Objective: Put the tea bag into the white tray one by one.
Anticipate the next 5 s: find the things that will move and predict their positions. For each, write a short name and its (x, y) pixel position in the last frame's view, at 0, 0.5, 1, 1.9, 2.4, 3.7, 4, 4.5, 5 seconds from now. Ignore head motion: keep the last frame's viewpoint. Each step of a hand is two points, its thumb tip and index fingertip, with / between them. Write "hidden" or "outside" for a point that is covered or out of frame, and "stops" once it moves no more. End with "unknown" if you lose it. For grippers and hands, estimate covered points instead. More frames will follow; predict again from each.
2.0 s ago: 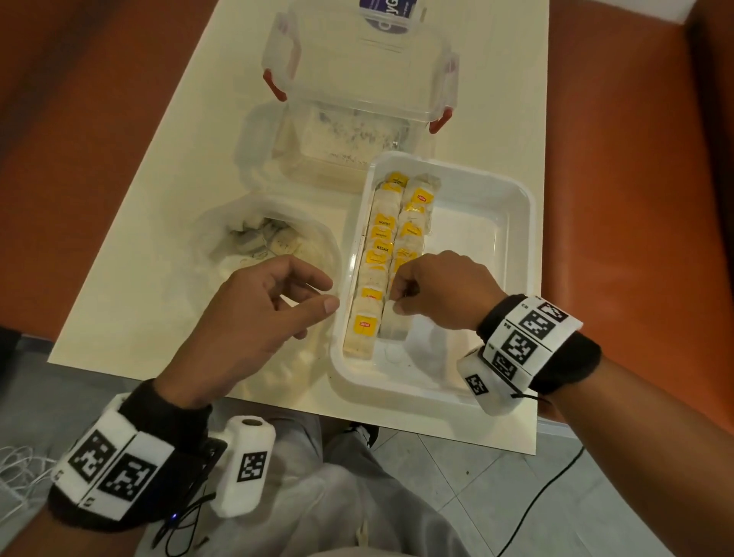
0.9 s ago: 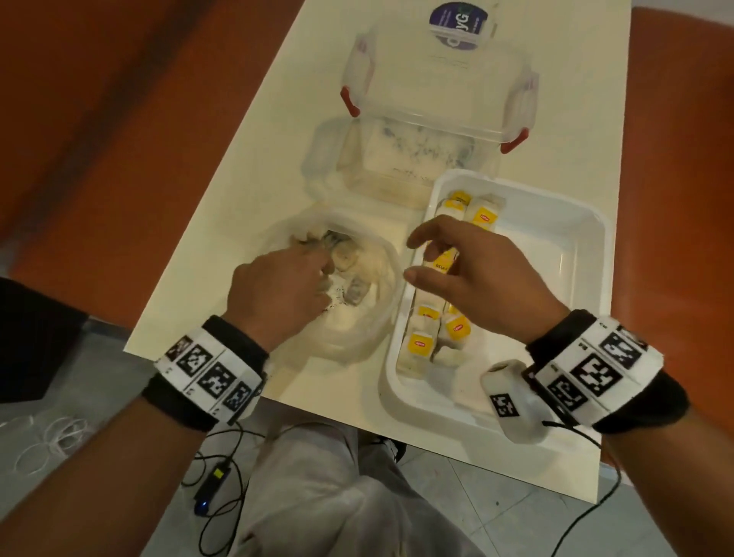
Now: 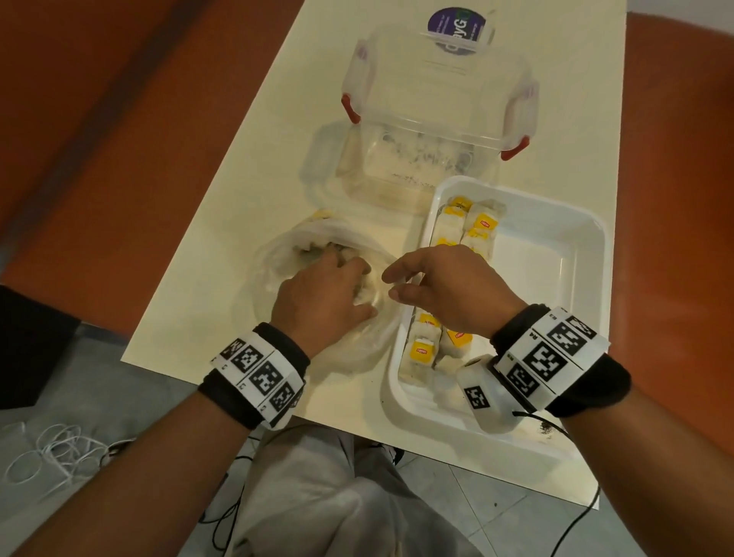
tea bag with yellow tag: hidden hidden hidden (331, 279) (385, 307) (495, 370) (463, 380) (450, 366) (452, 364)
left hand: (377, 307)/(365, 272) (354, 265)/(357, 260) (349, 280)/(342, 275) (319, 264)/(324, 250) (395, 270)/(397, 251) (470, 376)/(457, 347) (450, 333)/(441, 331) (451, 322)/(438, 319) (461, 337)/(445, 318)
right hand: (390, 286)/(381, 275) (392, 286)/(385, 274) (391, 285)/(385, 275) (380, 283)/(380, 266) (395, 297)/(394, 277) (500, 374)/(507, 368) (471, 383)/(474, 375) (466, 372)/(470, 356) (465, 365)/(481, 349)

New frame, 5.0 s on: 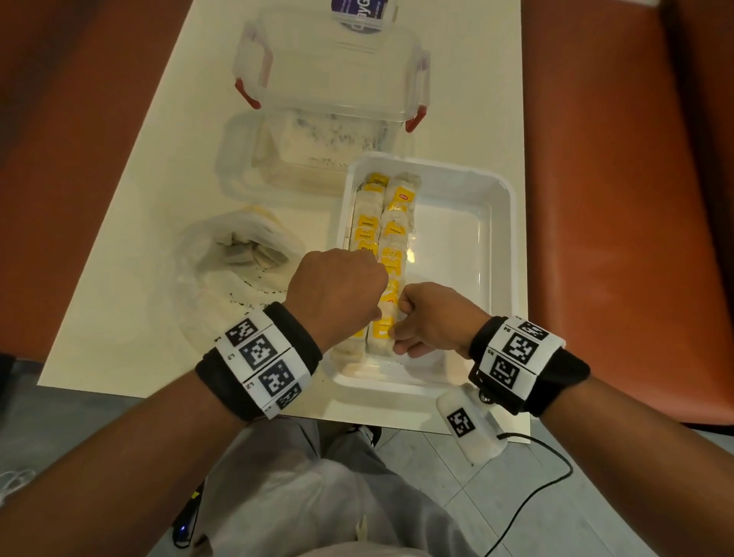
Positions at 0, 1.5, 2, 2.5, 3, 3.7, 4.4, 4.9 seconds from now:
tea bag with yellow tag: hidden (387, 282) (391, 278) (392, 292) (380, 358) (381, 342) stops
tea bag with yellow tag: hidden (348, 286) (353, 297) (352, 310) (290, 293) (298, 296) (332, 300) (385, 275)
left hand: (385, 306)/(370, 291) (389, 295)/(391, 286) (394, 293)/(399, 296) (395, 312)/(395, 305) (327, 280)/(333, 281) (332, 283)/(334, 285) (331, 308)/(346, 257) (379, 291)/(391, 215)
right hand: (395, 333)/(405, 315) (396, 281)/(393, 272) (399, 268)/(399, 264) (393, 289)/(392, 279) (381, 352)/(376, 345) (385, 327)/(389, 318) (370, 329)/(374, 329) (400, 265)/(405, 261)

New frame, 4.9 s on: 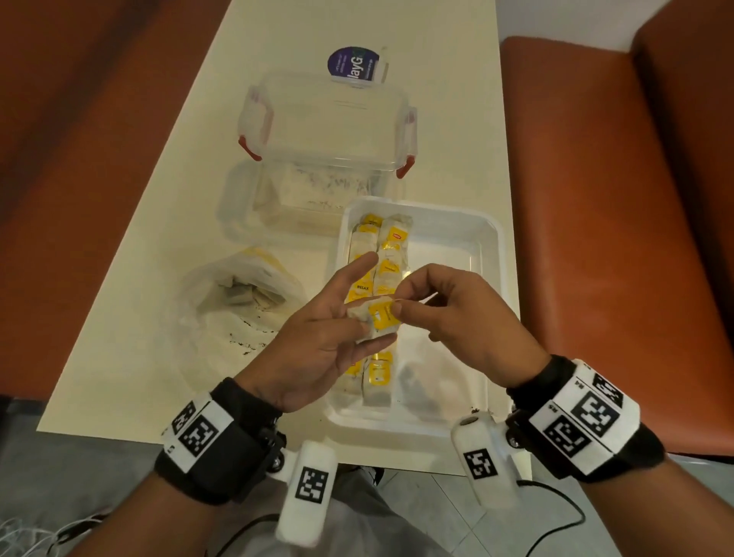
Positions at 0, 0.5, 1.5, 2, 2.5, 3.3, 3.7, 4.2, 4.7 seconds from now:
tea bag with yellow tag: (378, 316) (399, 286) (419, 244) (417, 240) (415, 235) (410, 230) stops
left hand: (372, 332)/(382, 259) (383, 310)/(388, 241) (394, 273)/(393, 264) (360, 284)/(361, 281) (345, 290)/(348, 282) (209, 305)/(227, 290) (260, 298)/(261, 269) (294, 271)/(275, 254) (299, 277)/(284, 276)
right hand: (392, 306)/(396, 303) (413, 287)/(417, 254) (424, 238)/(425, 239) (420, 229)/(422, 235) (418, 227)/(429, 232) (388, 219)/(396, 225) (287, 279)/(292, 257) (323, 262)/(320, 255) (337, 264)/(336, 259)

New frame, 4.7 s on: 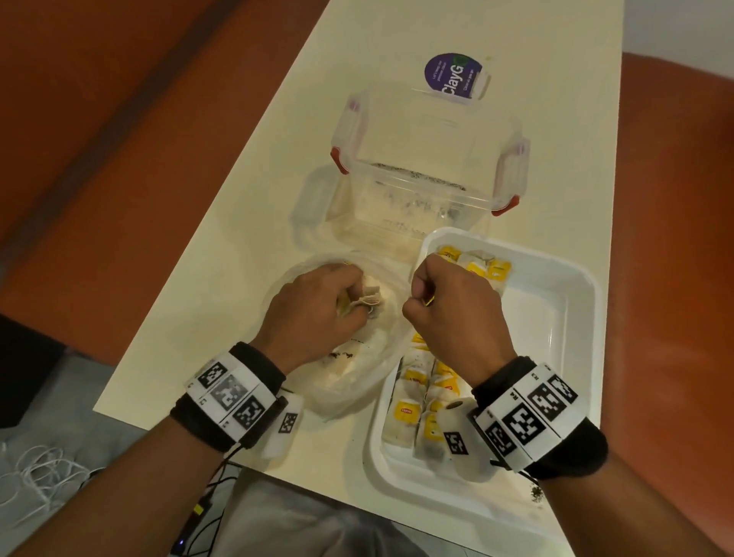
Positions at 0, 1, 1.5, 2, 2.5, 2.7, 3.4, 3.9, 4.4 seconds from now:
tea bag with yellow tag: (367, 299) (349, 294) (371, 294) (394, 285) (418, 318) (423, 305) (439, 313) (509, 301) (499, 300)
tea bag with yellow tag: hidden hidden (341, 301) (346, 313) (374, 303) (365, 299) (395, 323) (400, 338) (397, 331)
tea bag with yellow tag: hidden hidden hidden hidden (362, 305) (355, 303) (377, 321) (380, 331) (369, 332)
left hand: (369, 308)/(355, 305) (345, 285)/(361, 260) (369, 295)/(372, 271) (374, 286)/(389, 261) (419, 314)/(409, 295) (409, 299)/(390, 292) (437, 322)/(426, 332) (441, 340)/(437, 326) (412, 341)/(430, 334)
right hand: (413, 302)/(416, 299) (360, 295)/(378, 283) (380, 303)/(389, 298) (411, 298)/(411, 283) (427, 289)/(416, 312) (435, 284)/(425, 304) (451, 299)/(449, 299) (513, 290)/(508, 292) (503, 298)/(501, 298)

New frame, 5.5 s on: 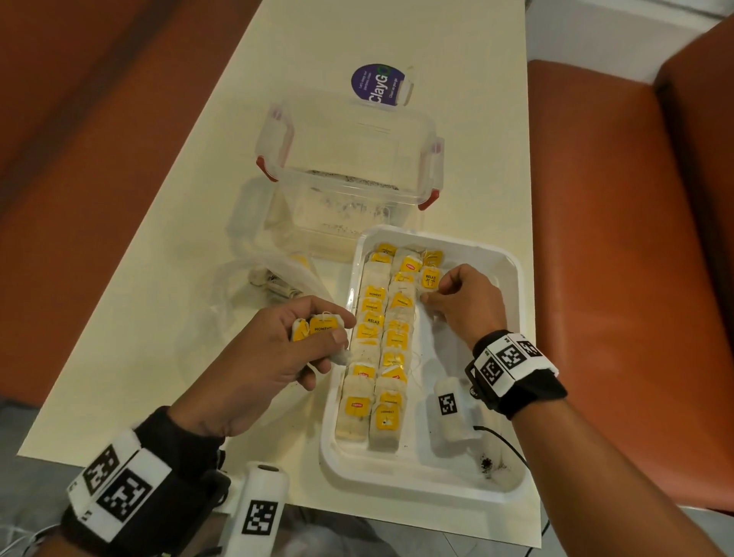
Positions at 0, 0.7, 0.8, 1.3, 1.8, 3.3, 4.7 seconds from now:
tea bag with yellow tag: (327, 327) (349, 310) (357, 314) (381, 313) (398, 312) (430, 293) hidden
tea bag with yellow tag: (300, 331) (315, 302) (322, 306) (345, 321) (344, 325) (331, 344) (406, 308)
left hand: (343, 334)/(355, 326) (352, 290)/(368, 278) (361, 292)/(370, 265) (384, 316)/(392, 270) (401, 329)/(394, 330) (352, 339)/(349, 325) (409, 333)/(405, 299)
right hand: (419, 294)/(439, 291) (401, 278)/(411, 290) (385, 286)/(387, 295) (392, 303)/(389, 310) (399, 316)/(402, 311) (434, 296)/(440, 291) (414, 302)/(419, 304)

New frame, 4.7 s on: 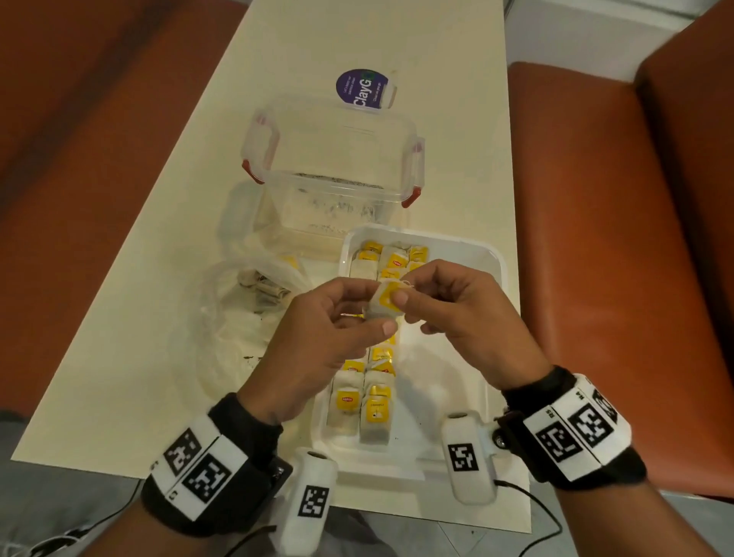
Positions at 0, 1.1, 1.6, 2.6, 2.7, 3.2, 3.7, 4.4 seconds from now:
tea bag with yellow tag: (388, 300) (413, 297) (412, 295) (397, 289) (397, 289) hidden hidden hidden
tea bag with yellow tag: hidden hidden hidden hidden hidden (285, 315) (274, 322) (257, 315)
left hand: (392, 325)/(387, 292) (328, 336)/(328, 322) (277, 338)/(282, 324) (292, 331)/(287, 286) (289, 321)/(286, 287) (275, 304)/(275, 292) (256, 332)/(267, 309) (241, 317)/(230, 317)
right hand: (395, 294)/(400, 296) (420, 293)/(421, 289) (405, 312)/(427, 303) (321, 290)/(304, 284) (326, 291)/(308, 288) (333, 291)/(318, 283) (338, 296)/(326, 288) (320, 305)/(326, 281)

